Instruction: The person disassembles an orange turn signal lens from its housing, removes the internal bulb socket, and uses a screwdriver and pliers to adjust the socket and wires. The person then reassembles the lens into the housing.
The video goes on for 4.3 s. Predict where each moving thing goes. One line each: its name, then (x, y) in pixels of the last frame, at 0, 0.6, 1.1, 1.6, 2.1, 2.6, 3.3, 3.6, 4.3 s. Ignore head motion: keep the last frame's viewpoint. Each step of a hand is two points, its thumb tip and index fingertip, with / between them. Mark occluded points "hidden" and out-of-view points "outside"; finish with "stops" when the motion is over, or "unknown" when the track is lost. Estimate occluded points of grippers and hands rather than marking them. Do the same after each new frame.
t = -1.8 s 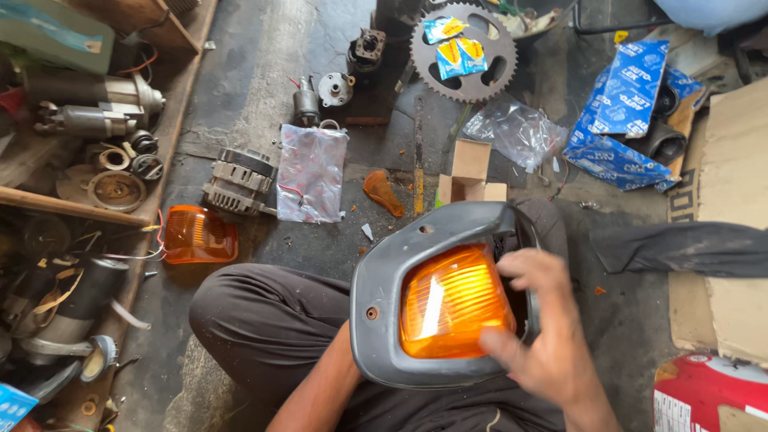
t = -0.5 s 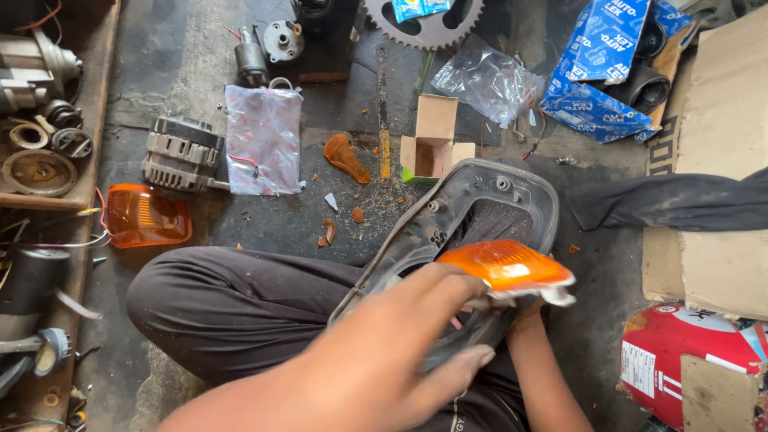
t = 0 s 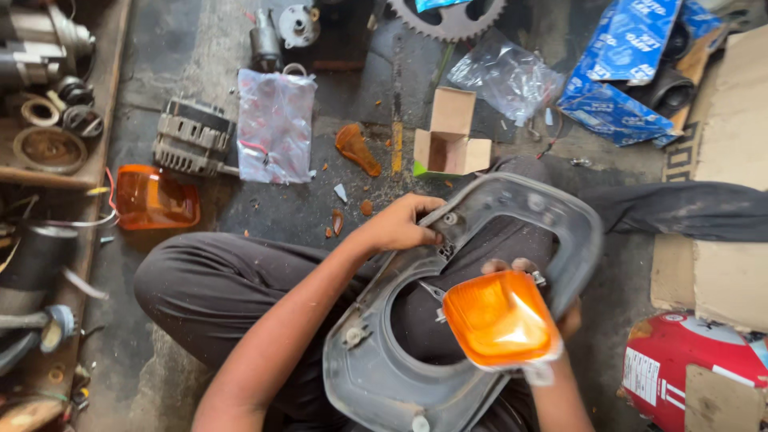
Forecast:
grey plastic lamp housing: (462, 306) (476, 311) (473, 289) (464, 292) (450, 301) (441, 292) (447, 257) (449, 246) (452, 252)
orange turn signal lamp with white back: (499, 318) (490, 282) (485, 258) (448, 257) (421, 273) (413, 268) (451, 217) (454, 208) (449, 194)
left hand: (436, 242)/(456, 224) (423, 223)/(463, 221) (417, 207)/(455, 195) (417, 197)/(437, 213) (422, 205)/(451, 224) (403, 193)/(430, 204) (402, 189)/(432, 193) (399, 178)/(431, 180) (402, 180)/(421, 162)
right hand: (563, 286)/(506, 272) (523, 287)/(530, 260) (529, 281)/(527, 266) (509, 259)/(480, 247) (548, 267)/(568, 248) (403, 286)/(419, 238) (452, 230)/(469, 188) (467, 216)/(470, 175) (472, 200)/(466, 174)

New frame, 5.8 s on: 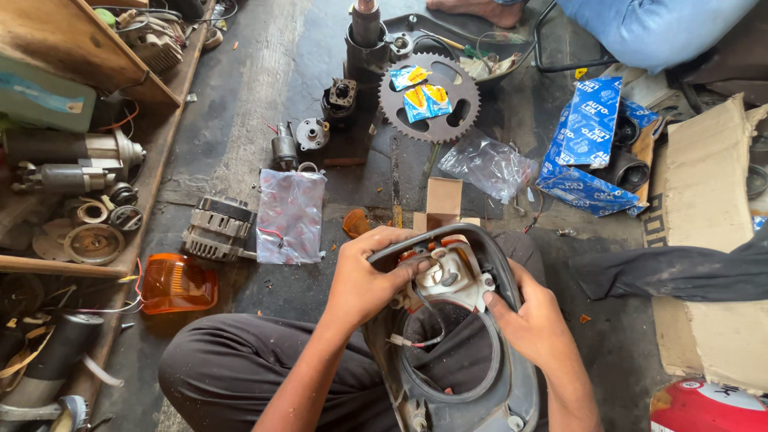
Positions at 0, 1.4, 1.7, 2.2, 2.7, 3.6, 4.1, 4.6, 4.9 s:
grey plastic lamp housing: (454, 336) (438, 327) (444, 325) (448, 331) (446, 317) (440, 324) stops
orange turn signal lamp with white back: (446, 276) (424, 269) (434, 266) (437, 272) (437, 256) (432, 261) (428, 262) stops
left hand: (421, 266)/(418, 243) (409, 246)/(411, 224) (419, 246)/(417, 224) (406, 276)/(397, 245) (395, 257)/(397, 230) (387, 262)/(388, 237) (387, 262)/(387, 236) (387, 259)/(386, 241) (387, 258)/(381, 236)
right hand: (489, 294)/(494, 261) (469, 276)/(483, 242) (457, 250)/(459, 218) (463, 251)/(467, 229) (469, 238)/(476, 221) (469, 249)/(476, 240) (466, 257)/(473, 249) (454, 259)/(459, 252) (457, 259)/(463, 249)

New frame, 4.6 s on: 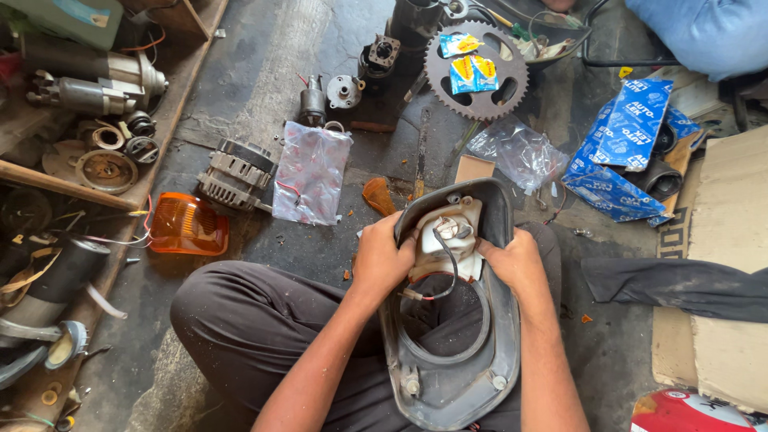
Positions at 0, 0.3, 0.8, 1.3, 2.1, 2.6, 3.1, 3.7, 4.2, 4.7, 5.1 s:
orange turn signal lamp with white back: (448, 240) (448, 238) (453, 245) (453, 243) (440, 245) (446, 241) (441, 243) (454, 247) (464, 242) (462, 243) (460, 238)
left hand: (415, 230)/(416, 211) (415, 230)/(411, 206) (421, 232)/(421, 213) (426, 229)/(420, 209) (414, 229)/(410, 211) (419, 230)/(415, 208) (415, 248)/(410, 224) (418, 276)/(399, 245) (425, 274)/(413, 253) (421, 273)/(410, 252) (412, 264)/(400, 240)
right hand: (475, 241)/(481, 235) (479, 241)/(486, 233) (489, 246)/(497, 232) (490, 227)/(508, 192) (460, 218)/(471, 202) (482, 246)/(485, 242) (474, 247)/(475, 240) (492, 253)/(503, 242) (505, 254)/(513, 256) (490, 281)/(500, 260) (487, 276)/(494, 262)

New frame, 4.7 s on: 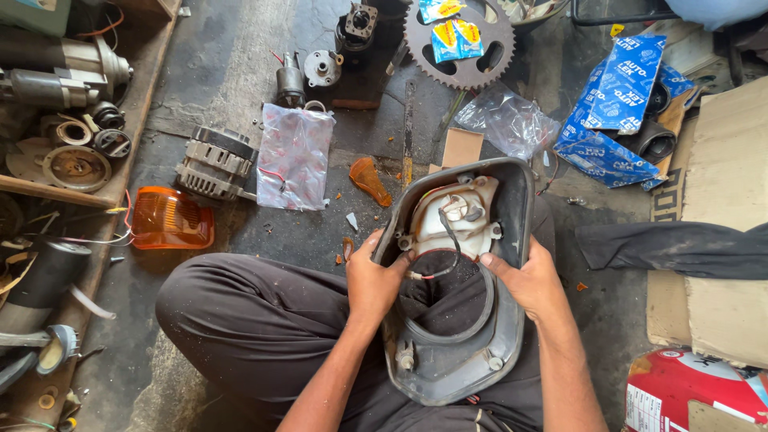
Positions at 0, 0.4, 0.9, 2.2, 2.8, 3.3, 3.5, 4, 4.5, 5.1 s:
grey plastic lamp housing: (454, 281) (450, 276) (449, 288) (470, 289) (447, 302) (454, 292) (454, 291) (453, 283) (442, 275) (443, 276)
orange turn signal lamp with white back: (452, 220) (450, 214) (455, 228) (498, 258) (482, 273) (499, 272) (500, 272) (504, 268) stops
left hand: (412, 253)/(399, 232) (402, 245)/(388, 221) (406, 248)/(396, 224) (439, 237)/(438, 213) (435, 280)/(421, 259) (453, 258)/(450, 237) (455, 255)/(450, 235) (461, 252)/(458, 230) (455, 244)/(447, 224) (457, 244)/(454, 230)
right hand: (483, 256)/(492, 234) (480, 252)/(486, 237) (490, 247)/(509, 210) (556, 274)/(577, 226) (541, 284)/(554, 273) (551, 302)/(565, 282) (548, 311)/(562, 277) (550, 299)/(564, 275) (539, 291)/(551, 272) (539, 299)/(551, 276)

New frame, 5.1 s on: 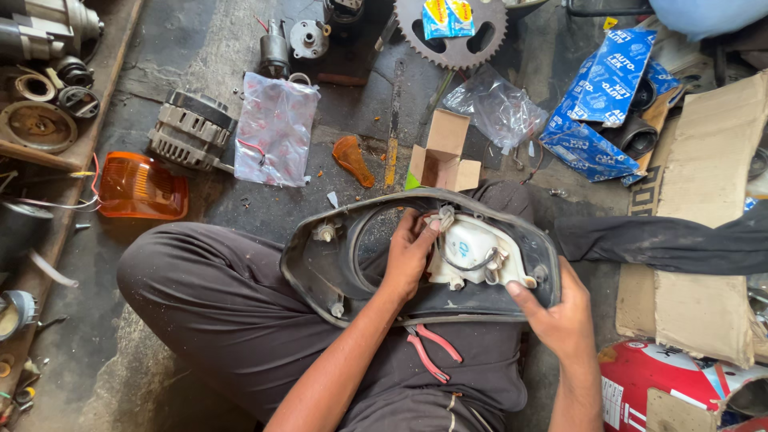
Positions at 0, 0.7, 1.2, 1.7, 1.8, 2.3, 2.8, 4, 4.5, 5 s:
grey plastic lamp housing: (420, 258) (430, 257) (423, 211) (413, 234) (411, 222) (424, 259) (437, 288) (428, 191) (439, 191) (439, 193)
orange turn signal lamp with white back: (476, 250) (481, 252) (477, 234) (457, 253) (464, 248) (448, 304) (461, 348) (405, 212) (413, 211) (413, 207)
left hand: (437, 227)/(435, 214) (451, 221)/(442, 204) (437, 205)/(435, 188) (407, 232)/(441, 222) (409, 227)/(444, 219) (393, 238)/(435, 234) (382, 281)/(431, 283) (345, 180)/(358, 173) (356, 178)/(367, 169) (359, 176)/(370, 162)
right hand: (512, 283)/(526, 261) (525, 275)/(535, 259) (522, 261)/(544, 249) (476, 334)/(478, 332) (463, 347)/(477, 329) (474, 328)/(494, 289) (451, 311)/(466, 314) (502, 163)/(457, 154) (488, 150)/(471, 140) (473, 149)/(463, 140)

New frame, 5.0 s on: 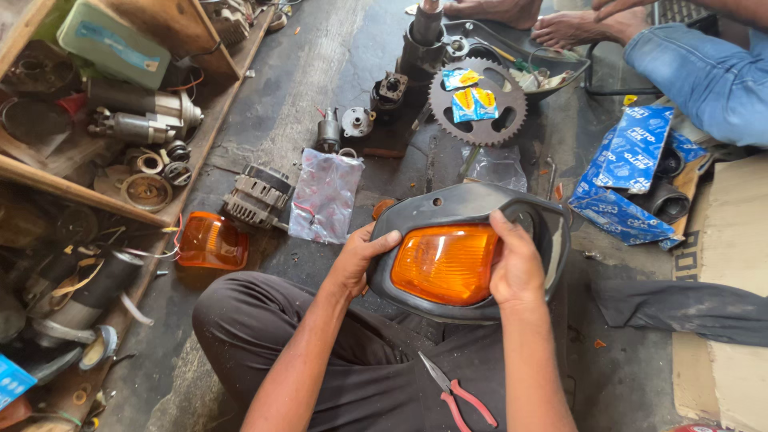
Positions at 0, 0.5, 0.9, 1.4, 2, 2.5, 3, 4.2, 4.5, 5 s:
orange turn signal lamp with white back: (444, 264) (437, 273) (443, 269) (444, 275) (450, 293) (452, 286) (447, 280) (450, 296) (467, 299) (466, 297)
left hand: (396, 235)/(406, 224) (392, 239)/(400, 231) (396, 238)/(401, 226) (400, 246)/(403, 227) (402, 256)/(411, 248) (401, 242)/(412, 231) (395, 232)/(407, 225) (410, 261)/(419, 237) (415, 289)/(427, 257) (411, 270)/(421, 244)
right hand: (498, 213)/(489, 205) (491, 229)/(485, 214) (466, 282)/(466, 254) (486, 270)/(479, 257) (498, 280)/(481, 268) (490, 269)/(485, 250) (504, 262)/(486, 245) (519, 247)/(500, 234) (545, 249)/(517, 229) (532, 226)/(502, 212)

